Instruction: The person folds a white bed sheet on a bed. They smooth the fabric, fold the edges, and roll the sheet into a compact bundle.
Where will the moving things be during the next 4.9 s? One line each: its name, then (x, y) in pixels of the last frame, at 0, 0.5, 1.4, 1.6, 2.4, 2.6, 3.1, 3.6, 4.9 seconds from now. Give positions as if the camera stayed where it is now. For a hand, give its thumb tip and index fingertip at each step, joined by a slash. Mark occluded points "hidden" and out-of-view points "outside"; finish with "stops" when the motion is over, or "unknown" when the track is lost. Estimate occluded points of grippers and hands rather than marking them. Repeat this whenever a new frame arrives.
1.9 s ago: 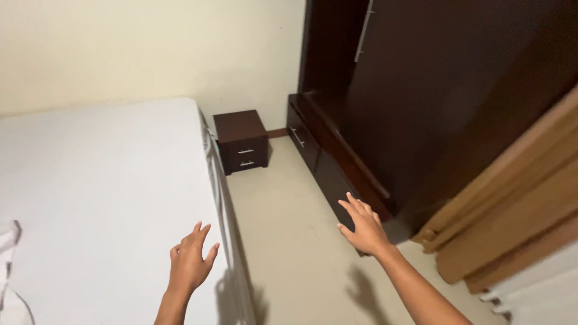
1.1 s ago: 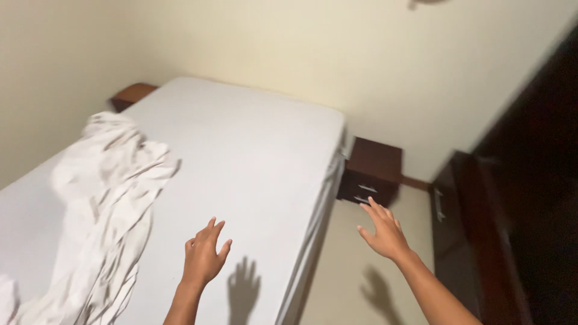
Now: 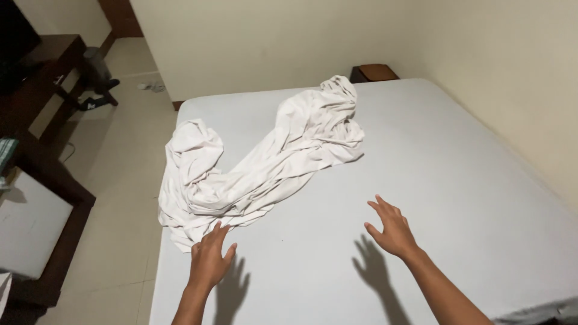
crumpled white bed sheet: (266, 169) (266, 169) (266, 169) (266, 169) (266, 151) (264, 150) (271, 148) (282, 160) (314, 182)
left hand: (234, 246)/(227, 225) (225, 221)/(214, 208) (227, 213)/(215, 206) (227, 213)/(216, 206) (235, 201)/(223, 189) (244, 202)/(230, 184) (254, 217)/(251, 199) (264, 243)/(261, 219) (357, 277)/(354, 257)
right hand: (367, 225)/(369, 203) (312, 187)/(310, 171) (240, 184)/(228, 165) (237, 182)/(225, 169) (245, 180)/(236, 176) (249, 193)/(237, 186) (273, 210)/(260, 199) (311, 198)/(294, 190) (374, 272)/(358, 244)

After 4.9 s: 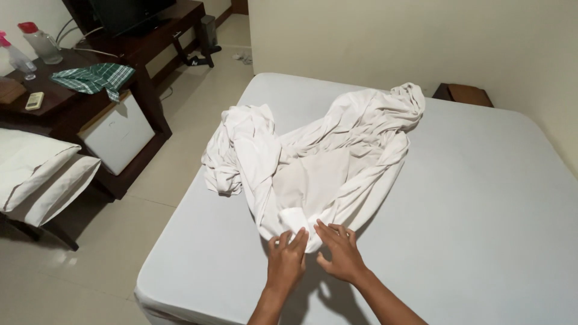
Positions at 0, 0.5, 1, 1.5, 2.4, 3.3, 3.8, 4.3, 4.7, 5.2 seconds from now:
crumpled white bed sheet: (312, 162) (316, 175) (336, 175) (354, 183) (366, 185) (360, 184) (374, 174) (377, 188) (377, 189) (385, 189)
left hand: (301, 253)/(305, 233) (311, 288)/(318, 267) (348, 288)/(352, 259) (374, 317)/(384, 291) (417, 276)/(417, 268) (472, 318)/(475, 312) outside/(529, 317) (478, 302)/(488, 280) (469, 299)/(480, 278) (485, 294)/(488, 257)
right hand: (321, 257)/(315, 224) (341, 269)/(326, 249) (371, 288)/(356, 265) (397, 266)/(387, 247) (459, 301)/(435, 275) (505, 299)/(484, 274) outside/(532, 298) (491, 290)/(482, 273) (482, 255)/(470, 239) (506, 287)/(493, 266)

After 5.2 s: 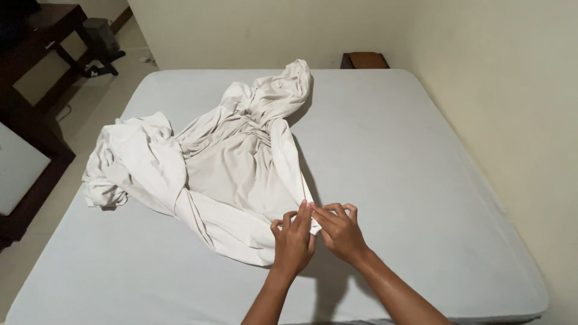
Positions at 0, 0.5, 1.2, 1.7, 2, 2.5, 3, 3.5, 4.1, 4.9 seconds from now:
crumpled white bed sheet: (221, 164) (211, 159) (213, 155) (224, 155) (231, 152) (252, 149) (255, 147) (244, 147) (227, 143) (220, 138)
left hand: (312, 237)/(307, 205) (295, 239)/(301, 215) (295, 224)/(283, 192) (320, 217)/(322, 196) (344, 218)/(349, 198) (376, 209)/(382, 192) (379, 207)/(372, 181) (344, 200)/(345, 180) (307, 190)/(294, 161) (281, 188)/(282, 172)
right hand: (326, 227)/(313, 212) (302, 211)/(294, 191) (306, 205)/(290, 190) (323, 196)/(314, 182) (347, 174)/(337, 165) (419, 185)/(404, 171) (384, 192)/(375, 181) (347, 184)/(336, 166) (329, 180)/(314, 163) (323, 167)/(313, 151)

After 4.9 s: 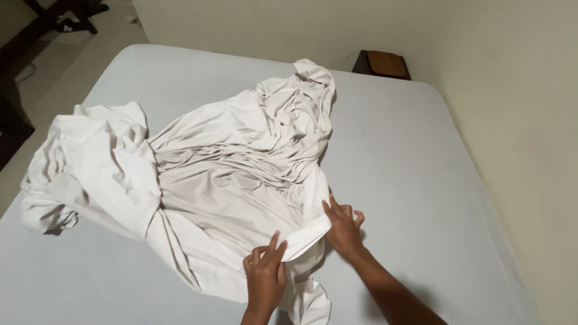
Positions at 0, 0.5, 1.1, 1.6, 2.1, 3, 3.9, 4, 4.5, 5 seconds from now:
crumpled white bed sheet: (206, 181) (206, 173) (203, 177) (204, 175) (211, 175) (208, 172) stops
left hand: (282, 264)/(285, 243) (302, 251)/(302, 224) (298, 266)/(308, 237) (316, 246)/(305, 215) (304, 236)/(308, 207) (292, 237)/(282, 201) (297, 237)/(305, 214) (289, 235)/(297, 212) (311, 241)/(302, 197) (298, 238)/(307, 209)
right hand: (335, 227)/(324, 203) (325, 244)/(306, 219) (318, 216)/(307, 197) (320, 228)/(311, 204) (315, 218)/(305, 201) (333, 211)/(316, 192) (332, 191)/(323, 172) (340, 191)/(333, 174) (314, 219)/(305, 203) (307, 208)/(300, 194)

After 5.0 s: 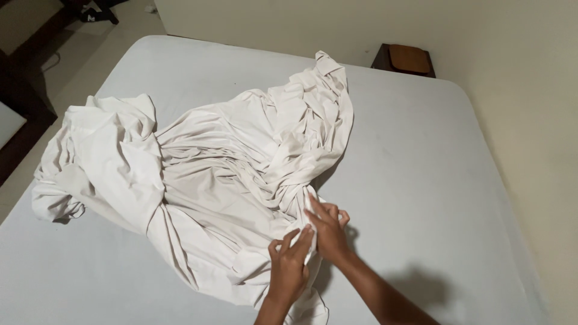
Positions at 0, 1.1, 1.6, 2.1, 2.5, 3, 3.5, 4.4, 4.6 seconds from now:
crumpled white bed sheet: (208, 182) (209, 183) (202, 191) (218, 197) (248, 207) (345, 197) (345, 209) (260, 204) (260, 204)
left hand: (298, 261)/(310, 231) (320, 272)/(330, 239) (325, 313)/(348, 285) (381, 316)/(396, 282) (459, 306)/(477, 280) outside outside (381, 296)/(377, 266) (334, 297)/(325, 270)
right hand: (311, 227)/(305, 211) (348, 268)/(334, 244) (336, 263)/(329, 233) (397, 281)/(394, 258) (492, 317)/(481, 284) outside outside (488, 309)/(487, 278) (451, 291)/(447, 261)

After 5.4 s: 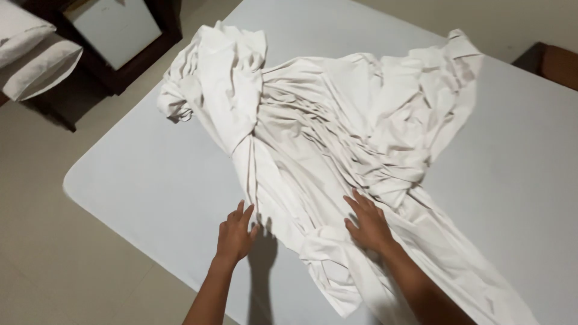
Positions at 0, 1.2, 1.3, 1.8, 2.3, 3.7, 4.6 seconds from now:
crumpled white bed sheet: (325, 144) (325, 144) (325, 144) (325, 144) (287, 108) (278, 105) (276, 89)
left hand: (256, 227)/(250, 206) (253, 168)/(252, 149) (252, 167)/(252, 149) (251, 169)/(252, 152) (252, 173)/(251, 155) (237, 157)/(254, 149) (212, 164)/(233, 157)
right hand: (347, 223)/(345, 197) (254, 191)/(277, 161) (255, 189)/(276, 160) (254, 185)/(273, 158) (255, 180)/(272, 157) (248, 181)/(256, 167) (226, 185)/(236, 169)

